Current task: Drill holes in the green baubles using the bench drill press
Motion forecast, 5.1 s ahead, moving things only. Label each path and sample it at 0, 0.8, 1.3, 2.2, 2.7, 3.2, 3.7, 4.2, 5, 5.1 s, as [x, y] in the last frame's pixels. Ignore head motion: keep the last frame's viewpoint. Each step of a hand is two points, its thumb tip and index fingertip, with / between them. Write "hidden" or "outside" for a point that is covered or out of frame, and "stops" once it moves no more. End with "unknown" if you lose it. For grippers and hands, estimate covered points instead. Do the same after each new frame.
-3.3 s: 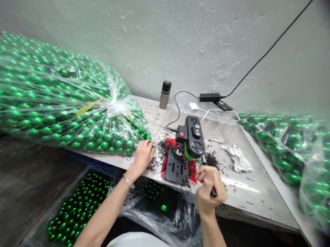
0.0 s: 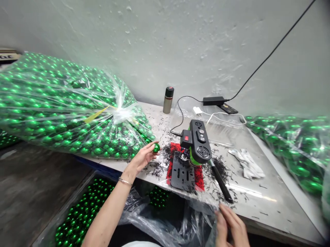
black drill press lever: [221, 183] [221, 183] [221, 183] [207, 195] [207, 193] [216, 192] [215, 194] [215, 193] [207, 195] [206, 196]
shiny green bauble: [156, 148] [174, 181] [180, 167] [184, 171] [185, 172] [168, 212] hidden hidden hidden hidden
shiny green bauble: hidden hidden hidden hidden hidden hidden [159, 148] [175, 168] [184, 172] [184, 172]
left hand: [156, 146]/[158, 141] [173, 182]/[174, 176] [183, 170]/[181, 164] [187, 175]/[186, 168] [188, 175]/[187, 167] [158, 154]/[160, 150] [162, 149]/[161, 145] [180, 169]/[177, 164] [186, 176]/[185, 168] [186, 176]/[185, 168]
right hand: [212, 211]/[213, 204] [180, 194]/[176, 185] [192, 205]/[186, 196] [201, 191]/[195, 191] [205, 189]/[199, 195] [208, 183]/[205, 194] [209, 182]/[205, 193] [208, 183]/[204, 191] [204, 189]/[197, 192] [203, 191]/[196, 192]

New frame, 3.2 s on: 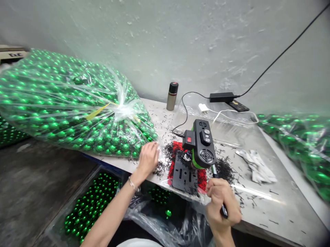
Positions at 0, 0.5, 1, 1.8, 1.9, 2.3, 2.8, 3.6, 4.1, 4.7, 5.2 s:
black drill press lever: [221, 199] [220, 201] [220, 200] [211, 201] [210, 201] [205, 196] [221, 198] [219, 199] [219, 201] [219, 202] [209, 199]
shiny green bauble: hidden [161, 148] [177, 168] [187, 172] [187, 173] [187, 173] [182, 189] hidden hidden hidden hidden
shiny green bauble: hidden hidden hidden hidden hidden hidden hidden [168, 159] [185, 171] [187, 173] [187, 173]
left hand: [159, 153]/[162, 150] [163, 148]/[163, 144] [182, 170]/[180, 164] [189, 177]/[188, 168] [189, 177]/[188, 168] [190, 177]/[189, 168] [170, 174]/[171, 163] [168, 156]/[169, 154] [187, 173]/[185, 165] [188, 176]/[187, 168] [188, 175]/[187, 167]
right hand: [212, 188]/[208, 200] [213, 188]/[208, 199] [213, 188]/[207, 197] [208, 194]/[200, 197] [207, 196]/[199, 197] [203, 193]/[196, 196] [215, 184]/[209, 195] [214, 187]/[205, 195] [212, 188]/[205, 195] [212, 189]/[206, 196] [206, 196]/[198, 196]

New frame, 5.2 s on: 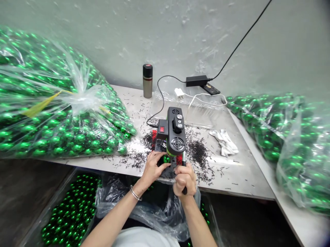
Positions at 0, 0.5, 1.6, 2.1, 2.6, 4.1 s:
black drill press lever: [184, 181] hidden [191, 181] [191, 181] [191, 182] [180, 178]
shiny green bauble: hidden hidden [132, 131] [136, 140] [158, 157] [166, 159]
left hand: [168, 161]/[167, 154] [168, 161]/[166, 154] [134, 133]/[135, 132] [136, 139]/[137, 135] [159, 157]/[159, 151] [168, 162]/[167, 155]

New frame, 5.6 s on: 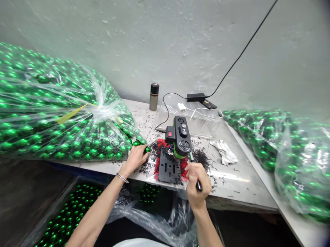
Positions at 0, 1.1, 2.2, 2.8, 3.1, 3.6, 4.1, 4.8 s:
black drill press lever: [196, 179] [196, 181] [190, 184] [201, 178] [199, 180] [197, 180] stops
shiny green bauble: [147, 150] [168, 165] [171, 166] [168, 166] [161, 198] hidden hidden hidden
left hand: [149, 152]/[149, 147] [170, 167]/[168, 160] [173, 168]/[172, 162] [170, 170]/[169, 163] [160, 198]/[162, 184] [135, 144]/[136, 145] [140, 148]/[138, 144] [142, 138]/[142, 137]
right hand: [192, 170]/[186, 176] [190, 172]/[185, 179] [187, 181]/[180, 182] [194, 169]/[189, 178] [193, 170]/[188, 178] [192, 171]/[187, 179] stops

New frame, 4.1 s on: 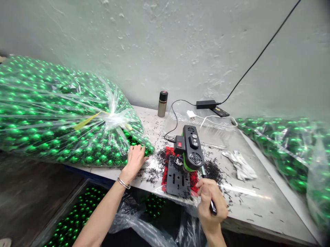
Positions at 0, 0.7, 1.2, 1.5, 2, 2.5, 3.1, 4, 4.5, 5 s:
black drill press lever: [210, 199] [209, 199] [211, 197] [213, 197] [202, 201] [200, 200] [215, 195] [212, 198] [211, 200] [201, 201]
shiny green bauble: hidden [148, 146] [170, 167] [178, 175] [180, 176] [180, 177] [171, 194] hidden hidden hidden
shiny green bauble: hidden hidden [151, 159] [151, 159] [151, 159] [151, 159] [151, 159] [170, 170] [179, 176] [180, 177]
left hand: [148, 155]/[146, 151] [151, 146]/[151, 144] [172, 168]/[170, 163] [180, 178]/[179, 170] [182, 180]/[180, 172] [182, 180]/[180, 172] [172, 193]/[168, 175] [172, 170]/[171, 165] [182, 180]/[180, 171] [183, 180]/[180, 172]
right hand: [204, 187]/[198, 196] [203, 188]/[197, 197] [205, 186]/[198, 193] [206, 185]/[200, 192] [200, 194]/[192, 197] [197, 197]/[190, 198] [208, 181]/[203, 194] [205, 187]/[199, 195] [204, 189]/[198, 197] [197, 196]/[190, 197]

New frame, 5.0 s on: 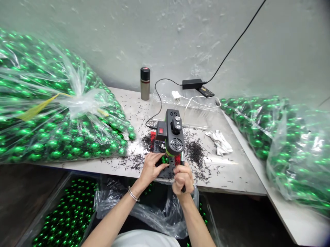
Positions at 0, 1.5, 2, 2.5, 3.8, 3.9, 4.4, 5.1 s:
black drill press lever: [183, 180] [192, 180] [192, 180] [190, 180] [183, 181] [182, 181] [197, 176] [191, 178]
shiny green bauble: hidden [134, 139] [147, 152] [163, 157] [165, 160] [165, 160] [158, 167] hidden
left hand: [168, 162]/[165, 155] [140, 140]/[138, 135] [147, 151]/[147, 144] [164, 160]/[163, 152] [168, 163]/[166, 156] [168, 163]/[166, 156] [163, 172]/[160, 159] [136, 133]/[135, 130]
right hand: [180, 176]/[173, 179] [187, 169]/[182, 182] [186, 170]/[181, 180] [185, 171]/[180, 181] [180, 178]/[174, 180] [179, 177]/[173, 180] [190, 164]/[185, 177] [187, 168]/[181, 179]

